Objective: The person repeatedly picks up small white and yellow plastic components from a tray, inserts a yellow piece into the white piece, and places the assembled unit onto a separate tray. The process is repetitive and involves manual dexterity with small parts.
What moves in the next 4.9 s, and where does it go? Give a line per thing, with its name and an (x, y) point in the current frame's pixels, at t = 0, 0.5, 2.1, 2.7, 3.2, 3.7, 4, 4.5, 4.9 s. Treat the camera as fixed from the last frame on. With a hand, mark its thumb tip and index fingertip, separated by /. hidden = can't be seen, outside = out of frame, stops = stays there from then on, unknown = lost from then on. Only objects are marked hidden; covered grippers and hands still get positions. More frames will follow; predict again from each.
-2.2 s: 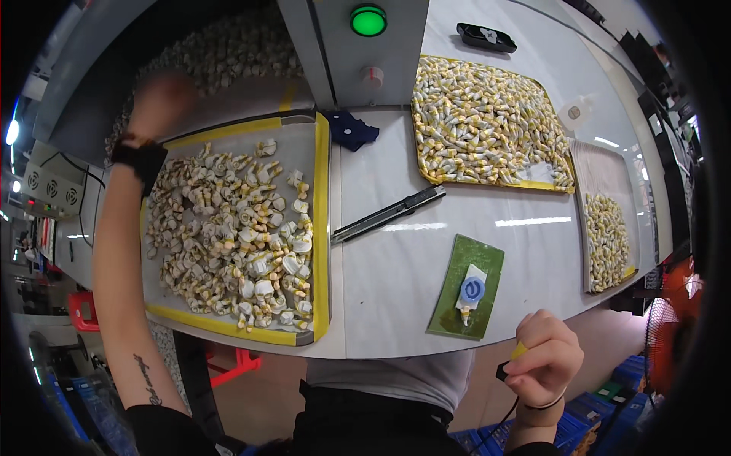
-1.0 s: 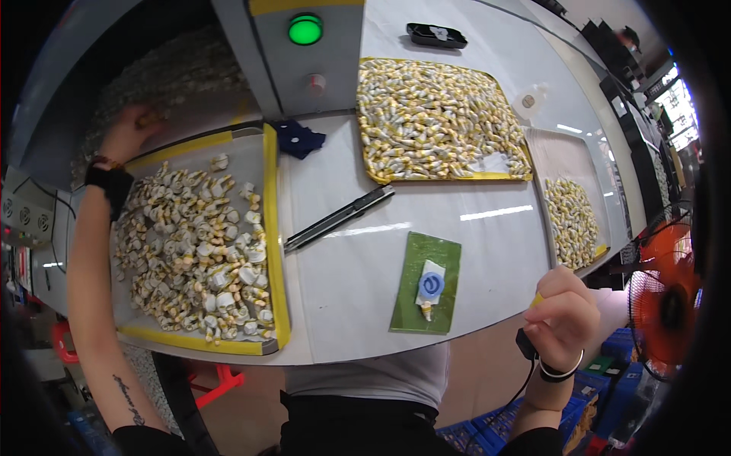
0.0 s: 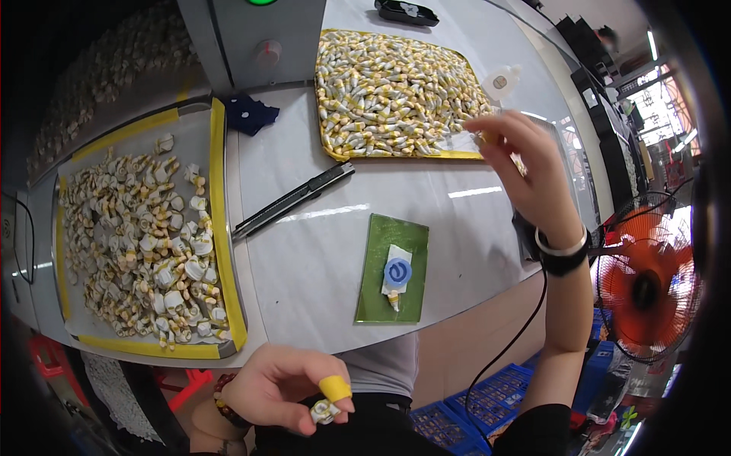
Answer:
white and yellow figurine body: (323, 412) (339, 372) (342, 361) (372, 379) (374, 378) (377, 378) (376, 385) (377, 387) (375, 394)
small white and yellow limb piece: hidden (447, 247) hidden (387, 373) (390, 378) (392, 383) (393, 391) (391, 394) (389, 399)
left hand: (302, 435)/(341, 401) (329, 383)/(351, 362) (327, 373)/(351, 349) (349, 375)/(376, 374) (357, 367)/(377, 371) (384, 395)/(377, 358) (387, 393)/(377, 362) (390, 395)/(379, 369) (388, 401)/(383, 369)
right hand: (489, 151)/(477, 137) (465, 256)/(461, 250) (436, 293)/(420, 276) (405, 365)/(405, 364) (398, 370)/(387, 365) (415, 378)/(407, 374) (417, 389)/(408, 386) (420, 394)/(409, 393) (415, 395)/(408, 397)

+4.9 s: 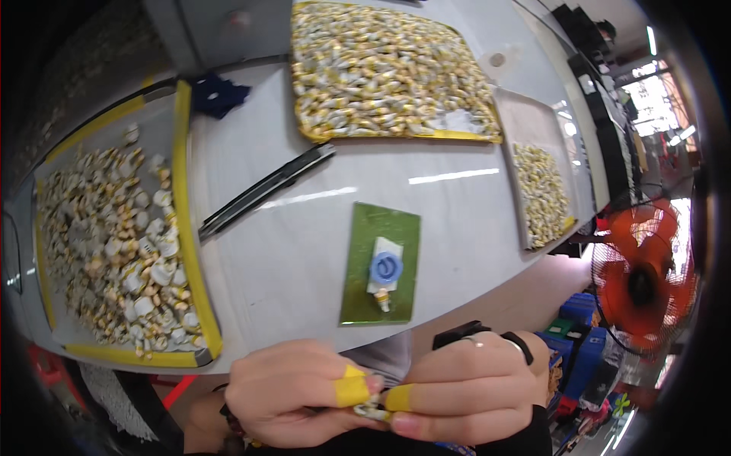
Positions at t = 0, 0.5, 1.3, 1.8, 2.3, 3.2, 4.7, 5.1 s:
white and yellow figurine body: (367, 407) (328, 414) (334, 408) (330, 413) (330, 409) (363, 408) (370, 405) (377, 409)
small white and yellow limb piece: (382, 415) (344, 429) (354, 423) (350, 428) (353, 424) (386, 416) (383, 425) (387, 427)
small white and yellow limb piece: hidden hidden (449, 283) hidden hidden (376, 398) (369, 413) (374, 414)
left hand: (381, 413)/(375, 382) (340, 438)/(329, 384) (346, 436)/(338, 386) (338, 441)/(331, 391) (349, 440)/(331, 389) (373, 416)/(362, 395) (372, 420)/(368, 400) (373, 423)/(371, 401)
right hand: (411, 410)/(403, 414) (554, 186)/(554, 173) (467, 289)/(460, 284) (439, 277)/(430, 265) (423, 289)/(410, 279) (382, 391)/(404, 391) (386, 423)/(382, 405) (401, 427)/(395, 406)

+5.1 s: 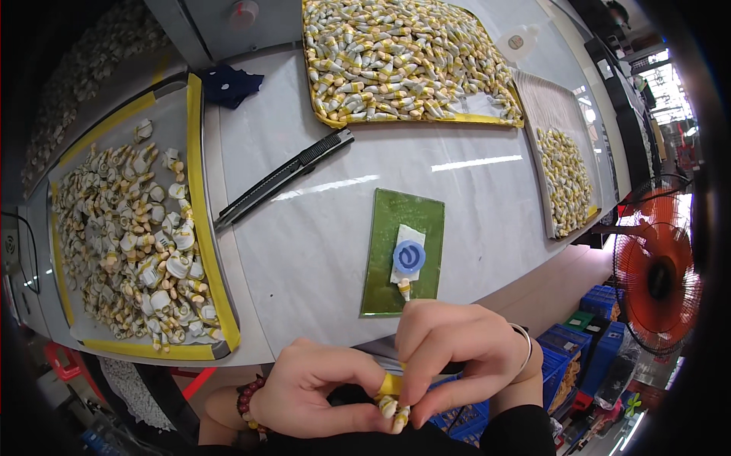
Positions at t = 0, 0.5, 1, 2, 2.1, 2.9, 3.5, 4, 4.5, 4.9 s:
white and yellow figurine body: (391, 404) (335, 433) hidden hidden hidden hidden hidden hidden hidden hidden
white and yellow figurine body: hidden hidden hidden hidden outside (325, 378) (340, 371) (370, 384) (379, 391) (380, 388)
small white and yellow limb piece: hidden hidden hidden hidden hidden hidden hidden (373, 376) (385, 391) (394, 402)
left hand: (387, 417)/(386, 395) (311, 418)/(310, 403) (81, 108)/(89, 84) outside outside/(302, 453) (307, 394)/(333, 356) (321, 389)/(351, 352) (349, 366)/(381, 367) (362, 375)/(386, 379) (385, 415)/(376, 366)
right hand: (414, 423)/(408, 401) (400, 423)/(406, 395) (479, 357)/(494, 340) (493, 93)/(492, 91) (495, 101)/(495, 99) (499, 129)/(490, 120) (446, 281)/(434, 263) (410, 367)/(400, 354) (404, 374)/(393, 364) (419, 394)/(405, 394)

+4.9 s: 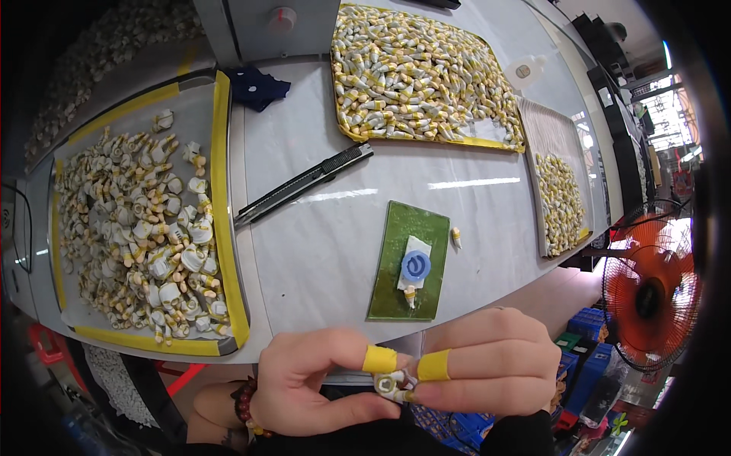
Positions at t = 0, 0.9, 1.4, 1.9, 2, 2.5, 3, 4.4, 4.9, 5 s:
white and yellow figurine body: (389, 385) (350, 377) (326, 377) (336, 376) (335, 377) (330, 378) (334, 385) (377, 404) (380, 412) (381, 406)
small white and yellow limb piece: (407, 396) (364, 393) (333, 392) (344, 390) (343, 391) (338, 391) (345, 403) (399, 415) stops
small white and yellow limb piece: hidden hidden hidden hidden hidden hidden (511, 225) (392, 396) stops
left hand: (392, 412)/(386, 364) (344, 409)/(356, 355) (317, 406)/(332, 356) (329, 400)/(336, 352) (326, 401)/(336, 353) (320, 404)/(336, 358) (324, 418)/(341, 362) (378, 409)/(376, 391) (380, 411)/(378, 392) (377, 394)/(371, 385)
right hand: (429, 389)/(419, 387) (467, 247)/(462, 225) (564, 155)/(564, 133) (548, 171)/(539, 159) (550, 171)/(541, 160) (547, 157)/(544, 152) (527, 227)/(518, 213) (399, 393)/(412, 391) stops

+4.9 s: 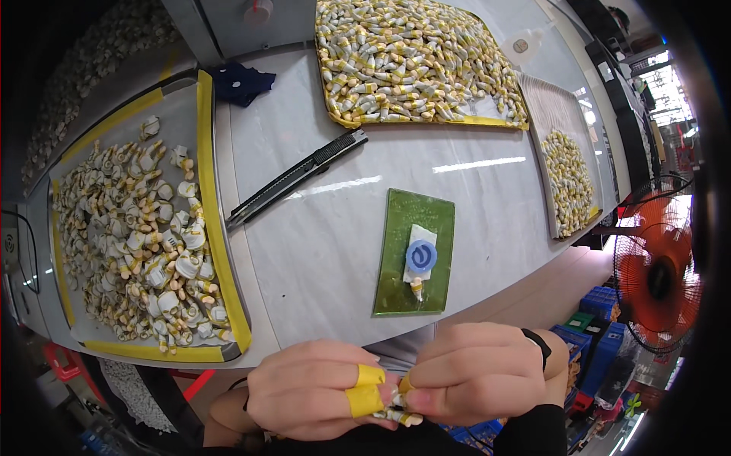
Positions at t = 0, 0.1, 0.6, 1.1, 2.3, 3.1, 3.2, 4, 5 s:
white and yellow figurine body: (388, 412) (389, 405) (380, 399) (392, 400) (404, 421) hidden hidden hidden hidden
small white and yellow limb piece: (409, 420) (407, 416) (384, 415) (403, 418) (413, 433) hidden hidden hidden hidden
small white and yellow limb piece: (400, 400) (401, 395) (368, 402) (388, 402) hidden hidden hidden hidden hidden
left hand: (389, 410)/(385, 393) (385, 393)/(377, 386) (380, 413)/(381, 384) (393, 412)/(388, 395) (384, 426)/(376, 410) (121, 67)/(122, 57) (120, 69)/(123, 59) (122, 77)/(116, 60) outside/(354, 427)
right hand: (407, 398)/(419, 395) (407, 397)/(417, 395) (409, 399)/(401, 389) (402, 408)/(408, 397) (412, 431)/(413, 412) (493, 347)/(505, 335) (496, 342)/(508, 332) (526, 261)/(537, 249) (463, 277)/(455, 268)

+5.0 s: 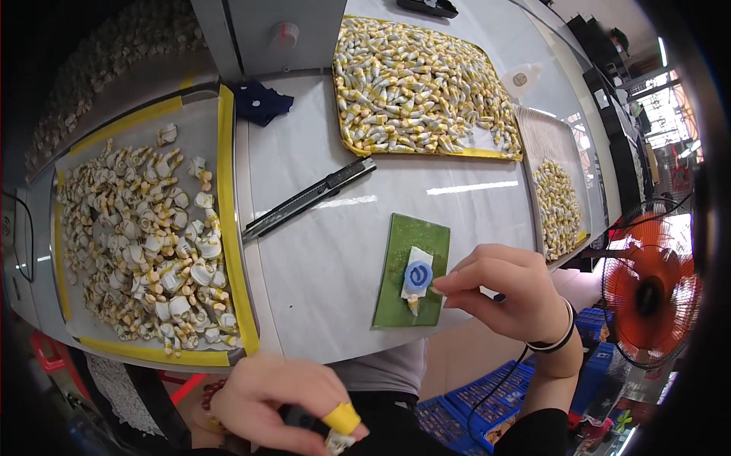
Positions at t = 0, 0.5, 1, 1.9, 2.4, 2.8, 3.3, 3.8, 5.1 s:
white and yellow figurine body: (338, 442) (369, 384) (385, 380) (395, 392) (373, 401) (364, 399) (359, 404) (349, 400) (383, 400)
small white and yellow limb piece: (437, 291) hidden hidden (412, 398) (394, 413) (377, 412) (371, 420) (361, 416) (407, 408)
left hand: outside/(355, 428) (353, 396)/(378, 372) (368, 372)/(387, 375) (400, 409)/(396, 379) (382, 416)/(372, 375) (353, 418)/(364, 380) (347, 430)/(366, 382) (334, 432)/(360, 379) (392, 407)/(385, 381)
right hand: (455, 294)/(449, 286) (450, 293)/(445, 283) (434, 366)/(428, 360) (436, 395)/(429, 387) (579, 306)/(587, 293) (552, 199)/(557, 190) (559, 205)/(554, 200) (456, 289)/(446, 274) (403, 385)/(421, 387)

